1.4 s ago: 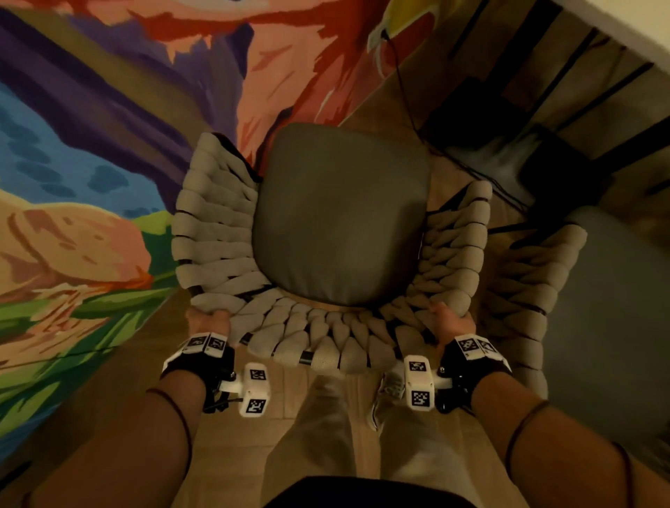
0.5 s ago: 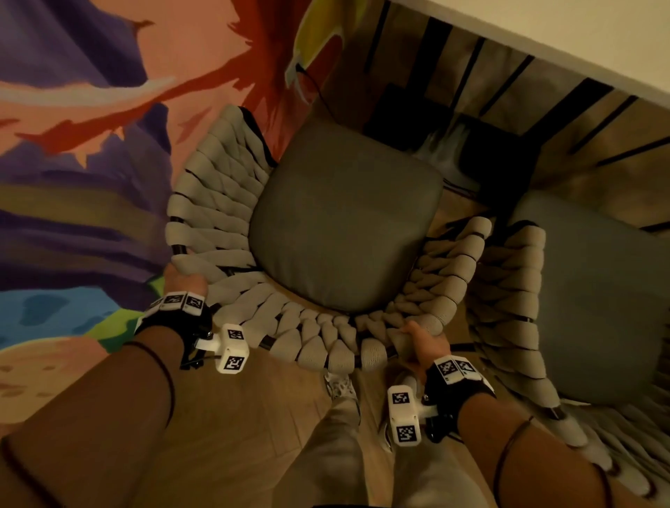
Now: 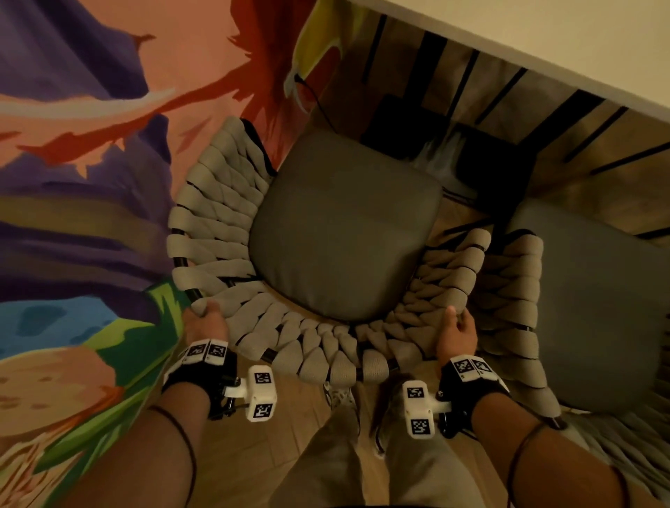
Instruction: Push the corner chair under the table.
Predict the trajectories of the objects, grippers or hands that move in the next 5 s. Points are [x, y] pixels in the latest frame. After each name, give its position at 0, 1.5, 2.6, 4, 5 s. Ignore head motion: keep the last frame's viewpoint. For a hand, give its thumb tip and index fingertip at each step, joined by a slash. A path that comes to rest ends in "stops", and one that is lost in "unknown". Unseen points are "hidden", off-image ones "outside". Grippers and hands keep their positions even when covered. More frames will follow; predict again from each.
woven chair with gray cushion: [335, 251] [345, 178] [341, 177] [337, 177] [328, 168]
left hand: [213, 301]/[198, 304] [242, 201]/[228, 199] [238, 196]/[224, 199] [231, 196]/[208, 194] [320, 254]/[321, 256]
right hand: [453, 308]/[465, 309] [462, 198]/[464, 198] [456, 195]/[459, 195] [453, 193]/[454, 192] [480, 260]/[468, 265]

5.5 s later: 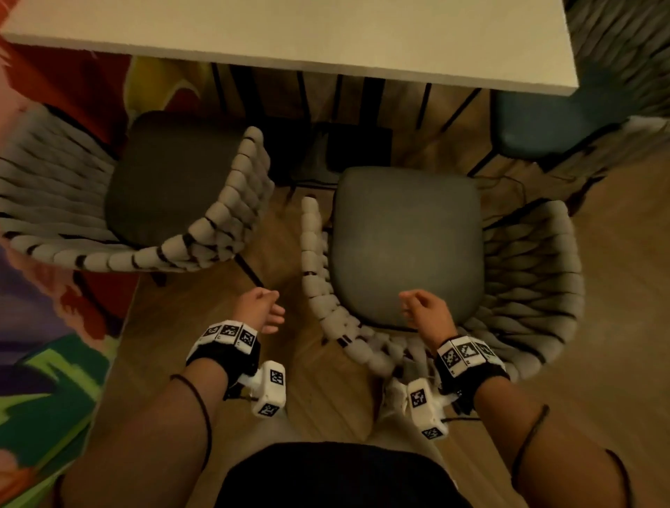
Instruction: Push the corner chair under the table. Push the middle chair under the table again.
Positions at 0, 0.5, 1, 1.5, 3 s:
woven chair with gray cushion: [424, 272] [406, 276] [405, 273] [383, 246] [383, 235]
left hand: [276, 292]/[276, 298] [339, 318]/[315, 327] [334, 313]/[311, 319] [309, 274]/[286, 281] [308, 247]/[286, 251]
right hand: [402, 297]/[396, 302] [553, 331]/[549, 337] [543, 320]/[542, 323] [502, 281]/[508, 281] [490, 265]/[501, 267]

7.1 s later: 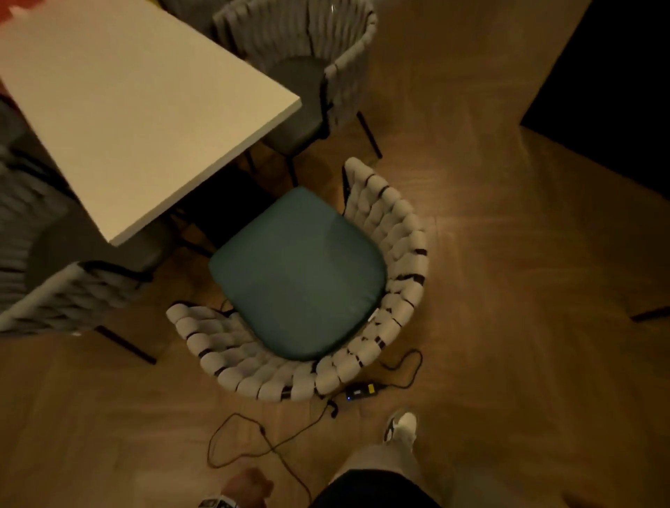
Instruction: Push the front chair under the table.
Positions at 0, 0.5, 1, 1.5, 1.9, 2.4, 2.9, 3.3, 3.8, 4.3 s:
woven chair with teal cushion: [309, 293] [309, 293] [321, 285] [318, 275] [310, 270] [310, 274] [309, 273] [318, 273] stops

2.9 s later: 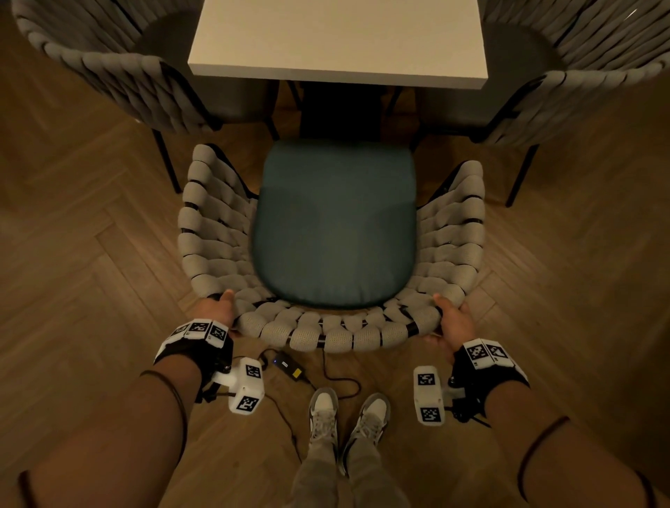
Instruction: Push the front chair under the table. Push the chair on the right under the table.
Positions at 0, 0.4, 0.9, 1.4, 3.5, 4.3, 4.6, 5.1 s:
right hand: [433, 296]/[439, 296] [441, 316]/[443, 317] unknown

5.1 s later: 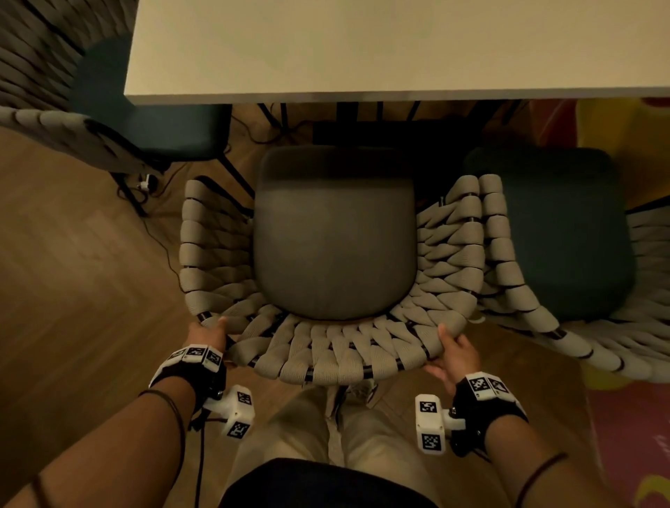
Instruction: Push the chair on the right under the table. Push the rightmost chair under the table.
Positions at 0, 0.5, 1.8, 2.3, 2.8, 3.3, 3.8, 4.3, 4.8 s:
woven chair with gray cushion: [335, 264] [337, 266] [326, 251] stops
woven chair with dark green cushion: [571, 253] [571, 253] [571, 253] [616, 268] [608, 260] [614, 256] [620, 260] [619, 258] [624, 258]
left hand: [229, 318]/[216, 329] [233, 332]/[215, 327] [394, 295]/[395, 307] [538, 285]/[511, 288] [526, 280]/[493, 271] [546, 278]/[512, 269] [550, 280]/[513, 268] [551, 277]/[516, 265] [555, 276]/[515, 263]
right hand: [439, 327]/[439, 325] [444, 328]/[445, 326] [566, 373]/[558, 376] outside outside outside outside outside outside

